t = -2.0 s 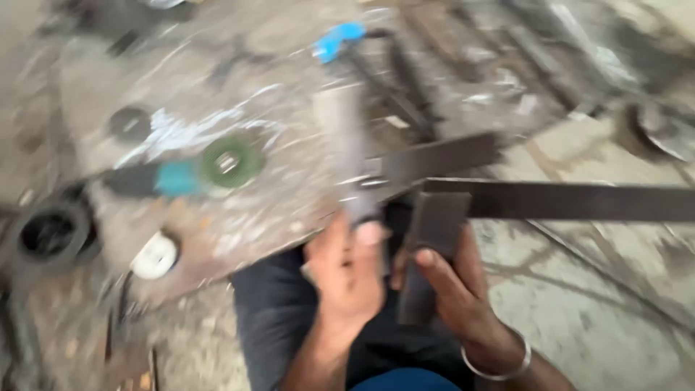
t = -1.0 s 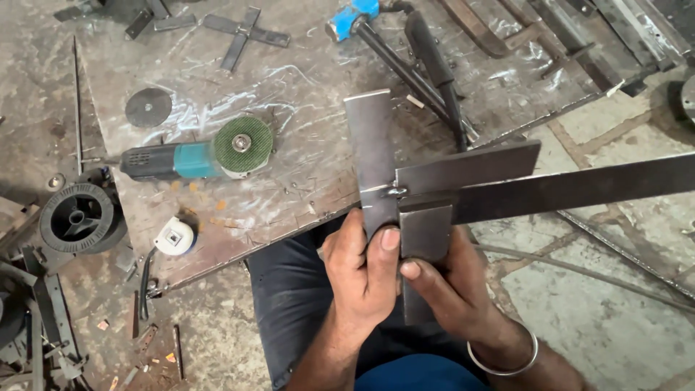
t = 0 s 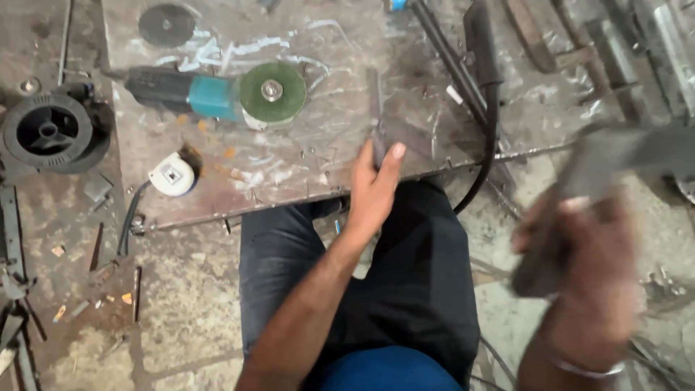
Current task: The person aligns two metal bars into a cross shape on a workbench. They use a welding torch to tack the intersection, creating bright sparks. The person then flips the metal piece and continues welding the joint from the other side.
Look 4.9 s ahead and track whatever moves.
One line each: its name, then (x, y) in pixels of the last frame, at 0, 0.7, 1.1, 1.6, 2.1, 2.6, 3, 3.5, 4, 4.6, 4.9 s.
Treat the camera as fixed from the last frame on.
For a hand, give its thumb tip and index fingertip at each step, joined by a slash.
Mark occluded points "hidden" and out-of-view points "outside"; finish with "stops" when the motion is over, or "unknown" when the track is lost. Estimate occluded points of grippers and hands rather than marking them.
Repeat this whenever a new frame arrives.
T-shaped welded metal flat bars: (382, 122) (391, 108) (398, 108) (396, 111) (397, 111) (399, 109) (399, 110) (397, 110) (399, 109) (421, 109) (455, 131)
steel try square: (619, 152) (517, 141) (466, 101) (451, 98) (450, 96) (462, 93) (463, 94) (476, 89) (523, 97) (501, 169) (500, 173)
left hand: (397, 147)/(395, 139) (394, 134)/(382, 124) (399, 130)/(384, 128) (396, 128)/(382, 130) (397, 130)/(383, 130) (397, 130)/(384, 126) (397, 130)/(384, 126) (396, 129)/(381, 126) (400, 125)/(382, 129) (399, 149)/(408, 156) (428, 182)/(427, 180)
right hand: (570, 200)/(567, 182) (476, 193)/(494, 178) (449, 162)/(467, 122) (441, 157)/(462, 123) (446, 155)/(461, 122) (448, 156)/(462, 121) (445, 152)/(460, 123) (452, 145)/(475, 114) (482, 155)/(497, 129) (450, 230)/(449, 201) (449, 238)/(451, 196)

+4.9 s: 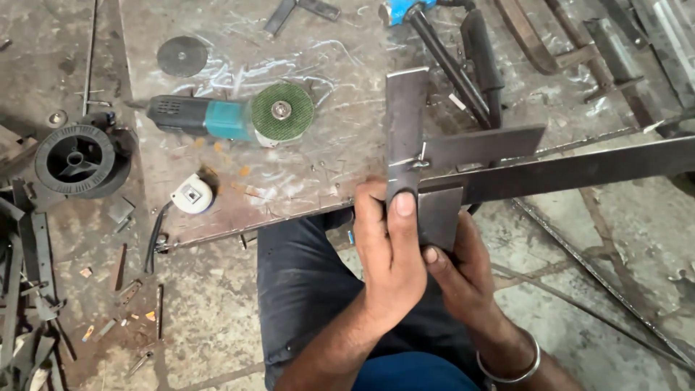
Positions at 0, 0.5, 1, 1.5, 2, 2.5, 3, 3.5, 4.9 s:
T-shaped welded metal flat bars: (424, 153) (433, 170) (425, 180) (409, 179) (410, 177) (413, 174) (376, 150) (375, 180) (399, 164)
steel try square: (476, 186) (485, 193) (482, 198) (469, 199) (469, 197) (470, 193) (500, 185) (465, 145) (462, 189)
left hand: (401, 200)/(403, 197) (419, 211)/(415, 195) (416, 225)/(407, 201) (404, 223)/(400, 208) (404, 222)/(402, 209) (407, 217)/(403, 199) (370, 177)/(360, 170) (367, 203)/(358, 199) (390, 203)/(394, 185)
right hand: (432, 250)/(433, 209) (437, 257)/(440, 216) (436, 262)/(437, 221) (426, 261)/(428, 226) (425, 260)/(428, 225) (427, 257)/(430, 219) (460, 235)/(464, 216) (444, 194)/(456, 167) (425, 250)/(427, 214)

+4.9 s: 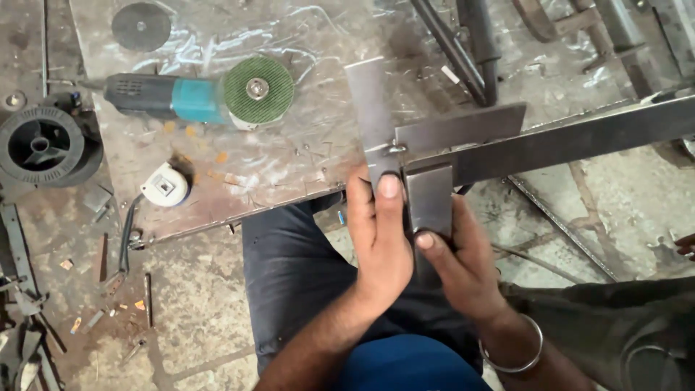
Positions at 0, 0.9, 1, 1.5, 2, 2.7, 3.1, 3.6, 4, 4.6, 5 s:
T-shaped welded metal flat bars: (396, 140) (407, 154) (407, 155) (393, 157) (366, 133) (379, 151) (379, 151) (352, 134) (387, 140) (398, 153) (392, 157)
steel try square: (465, 166) (474, 174) (474, 175) (460, 175) (485, 145) (421, 89) (420, 88) (477, 142) (455, 166) (468, 170) (461, 173)
left hand: (387, 185)/(390, 163) (397, 202)/(397, 177) (396, 203)/(399, 180) (386, 203)/(391, 192) (363, 165)/(349, 167) (374, 175)/(363, 167) (375, 176)/(363, 168) (346, 164)/(354, 173) (377, 180)/(391, 179) (389, 198)/(390, 185) (384, 200)/(386, 183)
right hand: (424, 234)/(427, 195) (427, 245)/(429, 202) (425, 245)/(429, 202) (420, 243)/(425, 203) (444, 203)/(447, 180) (417, 151)/(429, 108) (422, 148)/(433, 105) (437, 200)/(445, 179) (413, 233)/(419, 196) (421, 237)/(430, 196) (418, 241)/(426, 200)

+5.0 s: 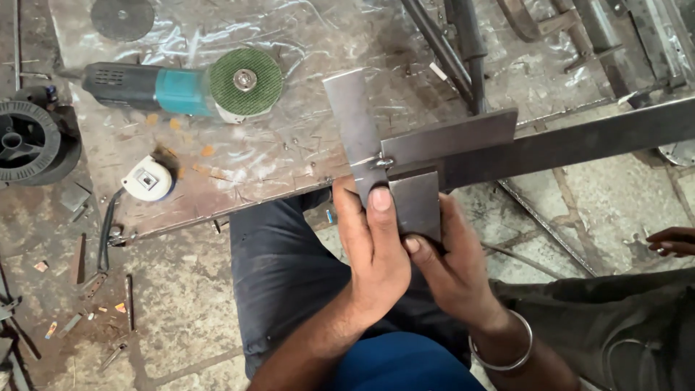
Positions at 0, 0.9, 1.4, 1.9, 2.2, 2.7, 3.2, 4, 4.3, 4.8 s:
T-shaped welded metal flat bars: (384, 153) (374, 155) (372, 156) (377, 154) (371, 154) (340, 163) (367, 175) (368, 143) (363, 139) (363, 136)
steel try square: (452, 169) (441, 174) (437, 172) (441, 170) (434, 167) (531, 124) (528, 46) (521, 81) stops
black MIG welding torch: (467, 29) (467, 29) (467, 29) (467, 29) (467, 29) (467, 29) (467, 29) (467, 29) (471, 69) (467, 50)
left hand: (377, 197)/(378, 180) (367, 198)/(371, 188) (365, 199)/(370, 188) (372, 196)/(373, 178) (368, 194)/(371, 183) (360, 191)/(345, 196) (369, 197)/(351, 207) (351, 168)/(350, 147) (363, 163)/(349, 144) (357, 165)/(348, 156)
right hand: (411, 239)/(417, 197) (402, 239)/(408, 199) (398, 238)/(405, 200) (405, 237)/(409, 197) (400, 234)/(404, 197) (505, 189)/(502, 174) (508, 87)/(533, 79) (477, 96)/(486, 87) (468, 89)/(479, 78) (451, 58)/(470, 46)

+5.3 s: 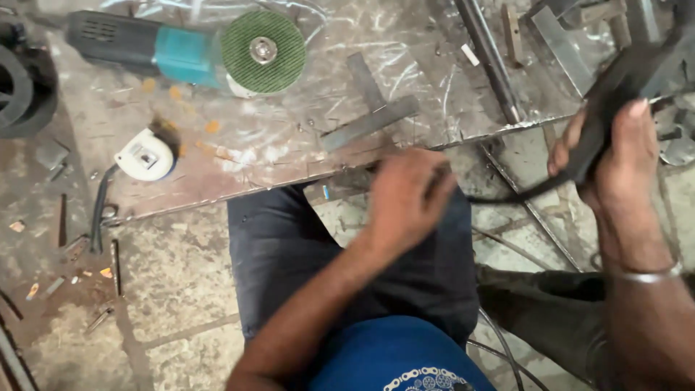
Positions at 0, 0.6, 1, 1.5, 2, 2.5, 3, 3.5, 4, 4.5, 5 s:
black MIG welding torch: (614, 98) (491, 160) (470, 156) (463, 153) (457, 151) (451, 148) (472, 146) (439, 144) (430, 141) (422, 138) (423, 137)
left hand: (458, 178)/(449, 158) (545, 242)/(497, 169) (537, 234)/(486, 168) (533, 228)/(483, 167) (531, 225)/(482, 165) (526, 222)/(479, 164) (255, 263)/(278, 233) (509, 244)/(476, 171) (520, 245)/(477, 172) (517, 240)/(474, 168) (516, 238)/(476, 167)
right hand: (639, 106)/(596, 111) (531, 187)/(528, 205) (523, 186)/(518, 206) (522, 188)/(511, 198) (519, 186)/(504, 191) (516, 181)/(500, 185) (534, 171)/(533, 203) (506, 172)/(504, 194) (499, 170)/(495, 194) (497, 166)/(496, 189) (499, 162)/(496, 185)

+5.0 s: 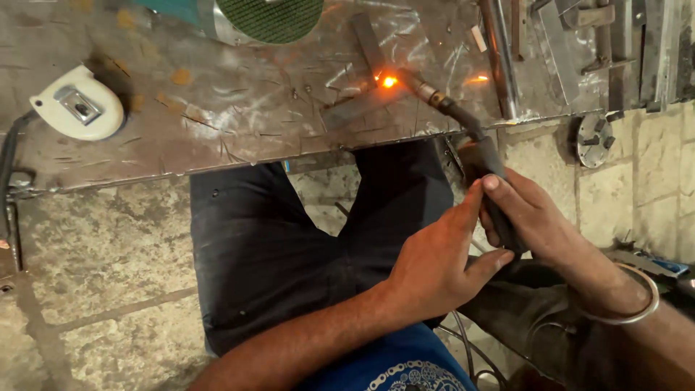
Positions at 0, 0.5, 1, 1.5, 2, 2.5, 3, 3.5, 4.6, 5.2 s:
T-shaped welded metal flat bars: (380, 87) (380, 87) (380, 87) (389, 112) (379, 129) (372, 117) stops
black MIG welding torch: (482, 161) (508, 178) (528, 165) (539, 80) (517, 173) (481, 182) (476, 175) (474, 173) (471, 174) (466, 168)
left hand: (509, 261)/(476, 181) (442, 283)/(426, 226) (259, 248)/(250, 227) (362, 147)/(353, 111) (367, 173)/(362, 152) (502, 276)/(470, 191) (498, 265)/(465, 185) (499, 263)/(464, 183) (496, 259)/(458, 180) (494, 254)/(458, 178)
right hand: (492, 178)/(481, 198) (514, 197)/(493, 213) (540, 179)/(518, 178) (549, 48)/(540, 61) (526, 187)/(501, 208) (490, 200)/(479, 222) (485, 193)/(468, 199) (483, 191)/(468, 197) (478, 191)/(463, 190) (474, 184)/(469, 205)

